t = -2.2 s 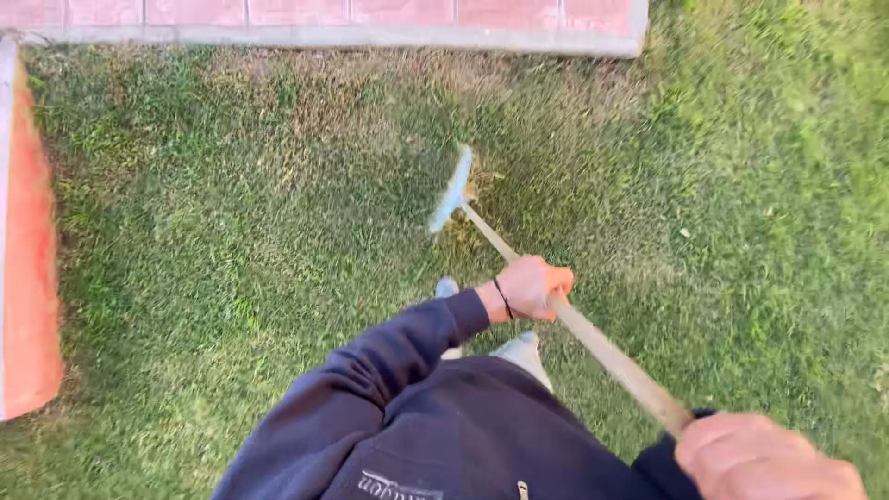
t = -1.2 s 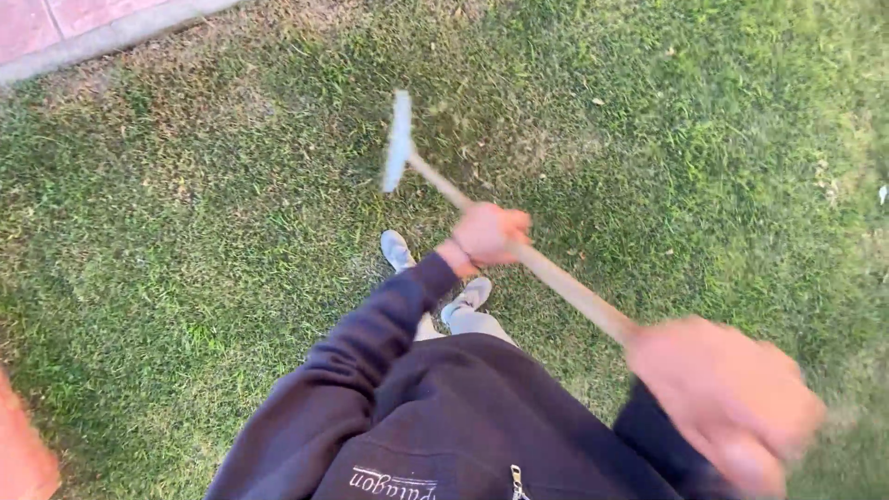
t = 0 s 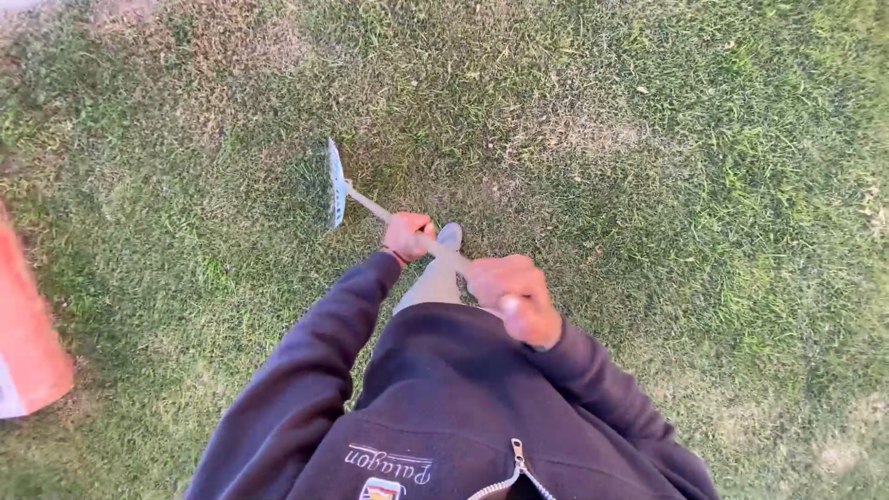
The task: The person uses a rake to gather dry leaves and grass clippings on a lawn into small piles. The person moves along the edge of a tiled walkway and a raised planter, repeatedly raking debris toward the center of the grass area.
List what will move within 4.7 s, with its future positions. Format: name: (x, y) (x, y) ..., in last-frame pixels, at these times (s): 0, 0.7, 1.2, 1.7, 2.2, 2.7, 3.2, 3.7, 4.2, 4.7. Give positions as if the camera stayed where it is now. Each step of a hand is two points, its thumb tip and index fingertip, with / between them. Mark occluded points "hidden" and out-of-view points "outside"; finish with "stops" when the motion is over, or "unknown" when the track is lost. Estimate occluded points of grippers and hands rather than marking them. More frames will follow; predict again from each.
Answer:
rake with wooden handle: (385, 217) (581, 174) (473, 122) (612, 94) (694, 149) (820, 190) outside (829, 260) outside outside
left hand: (433, 225)/(422, 236) (610, 207)/(589, 212) (509, 154)/(499, 165) (613, 171)/(597, 168) (658, 205)/(643, 200) (741, 232)/(738, 234) (883, 235)/(873, 239) (774, 263)/(751, 268) outside (821, 308)/(814, 325)
right hand: (502, 301)/(498, 315) (860, 335)/(809, 313) (668, 159)/(656, 195) outside/(862, 256) outside outside outside outside outside outside

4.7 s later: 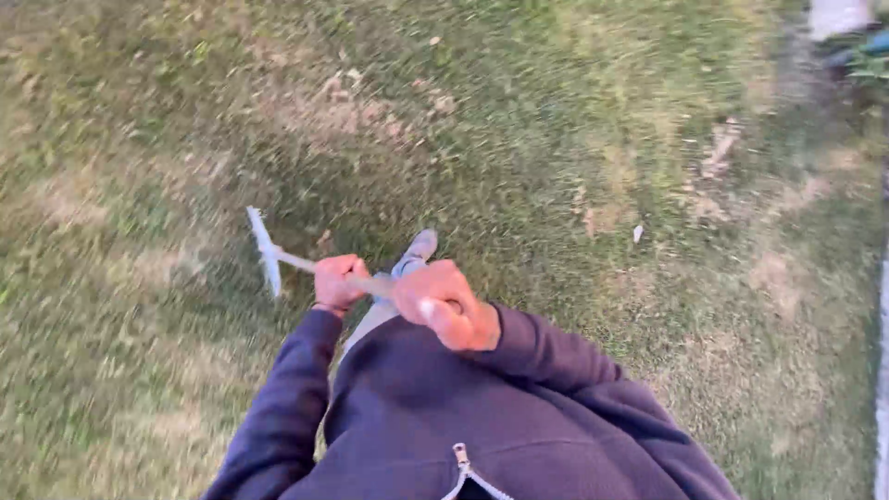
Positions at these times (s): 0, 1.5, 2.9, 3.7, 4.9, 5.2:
rake with wooden handle: (311, 267) (541, 180) outside outside outside outside
left hand: (362, 265)/(351, 282) (574, 226)/(573, 221) (529, 86)/(522, 86) (498, 72)/(483, 78) outside outside
right hand: (424, 308)/(414, 326) (840, 269)/(850, 285) outside outside outside outside

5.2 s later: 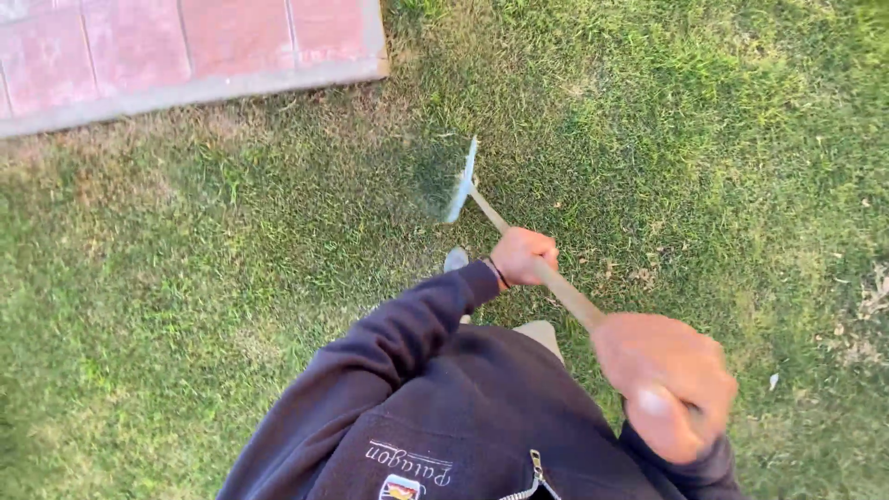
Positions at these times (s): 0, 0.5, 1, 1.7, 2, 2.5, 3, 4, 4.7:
rake with wooden handle: (501, 226) (366, 168) (615, 246) (407, 156) (545, 202) (405, 164) (474, 172) (661, 305) (682, 360)
left hand: (561, 262)/(542, 268) (406, 195)/(401, 196) (620, 307)/(614, 301) (442, 181)/(425, 189) (578, 251)/(558, 249) (436, 180)/(420, 190) (503, 196)/(486, 200) (644, 322)/(624, 322) (650, 370)/(633, 366)
right hand: (628, 396)/(608, 390) (461, 217)/(459, 242) (701, 397)/(696, 419) (522, 209)/(519, 244) (649, 327)/(643, 337) (517, 211)/(510, 245) (614, 240)/(597, 274) (841, 478)/(795, 491) outside

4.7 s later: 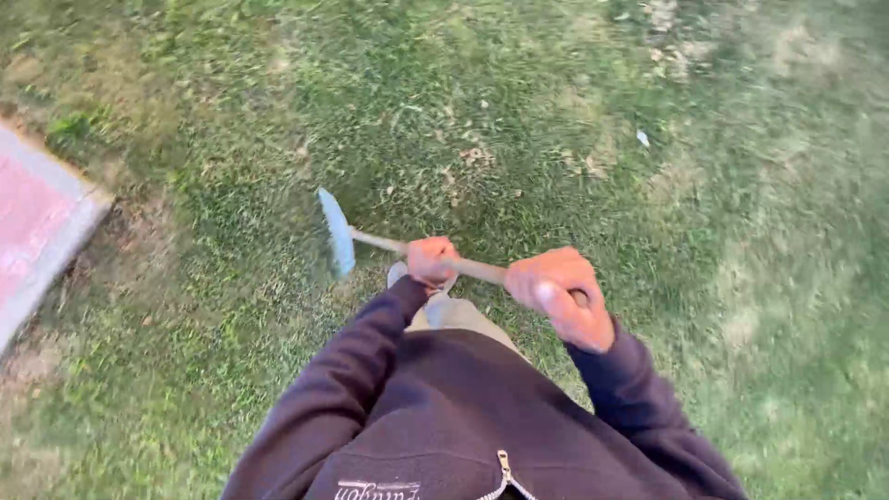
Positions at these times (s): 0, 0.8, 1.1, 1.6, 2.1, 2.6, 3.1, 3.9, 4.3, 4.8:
rake with wooden handle: (403, 249) (447, 250) (593, 187) (544, 330) (684, 287) (647, 278) (721, 174) (708, 96) (627, 65) (496, 78)
left hand: (458, 251)/(444, 260) (484, 249)/(477, 256) (623, 174)/(616, 182) (551, 279)/(550, 295) (707, 235)/(695, 250) (654, 242)/(638, 260) (734, 146)/(719, 167) (738, 86)/(712, 104) (666, 74)/(653, 89) (536, 104)/(535, 105)
right hand: (536, 289)/(547, 320) (620, 247)/(616, 269) (888, 195)/(887, 218) (722, 291)/(730, 305) outside outside outside outside outside outside

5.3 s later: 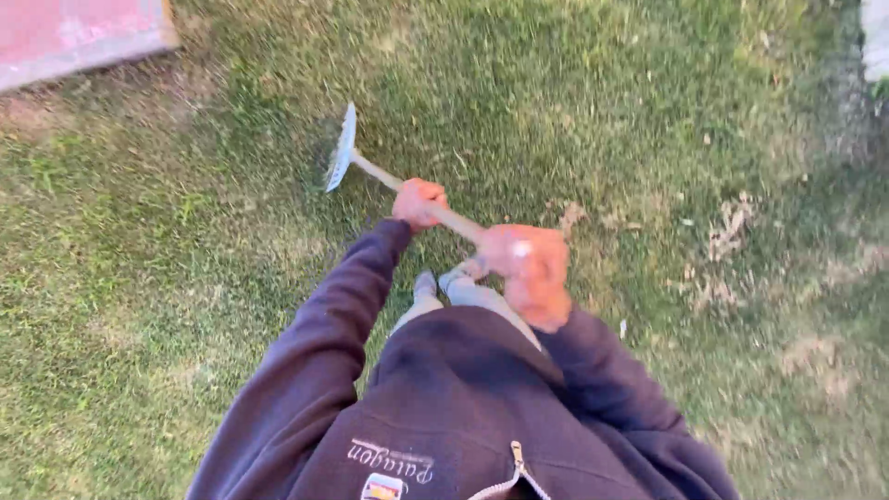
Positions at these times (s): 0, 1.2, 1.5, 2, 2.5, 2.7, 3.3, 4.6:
rake with wooden handle: (396, 185) outside outside outside outside outside outside outside
left hand: (447, 200)/(430, 210) (359, 30)/(347, 36) (429, 16)/(409, 29) outside outside (545, 31)/(521, 44) outside outside
right hand: (502, 267)/(492, 265) outside outside outside outside outside outside outside

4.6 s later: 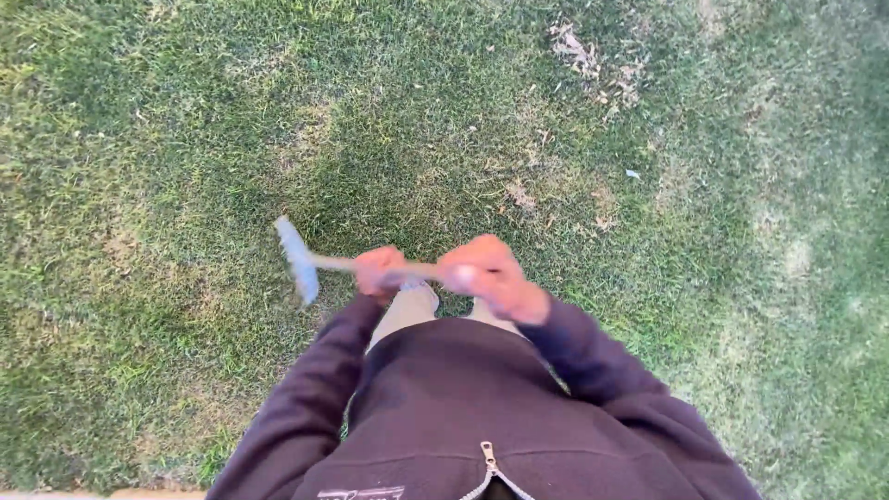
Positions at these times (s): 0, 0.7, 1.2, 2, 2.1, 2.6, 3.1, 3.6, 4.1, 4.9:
rake with wooden handle: (353, 264) (407, 191) (621, 75) outside outside outside outside outside outside outside
left hand: (398, 258)/(395, 267) (459, 212)/(444, 214) (610, 95)/(591, 115) (579, 86)/(566, 86) (593, 85)/(585, 75) (528, 59)/(510, 67) outside outside outside outside
right hand: (458, 274)/(454, 297) (588, 177)/(579, 198) (689, 43)/(714, 89) outside outside outside outside outside outside outside

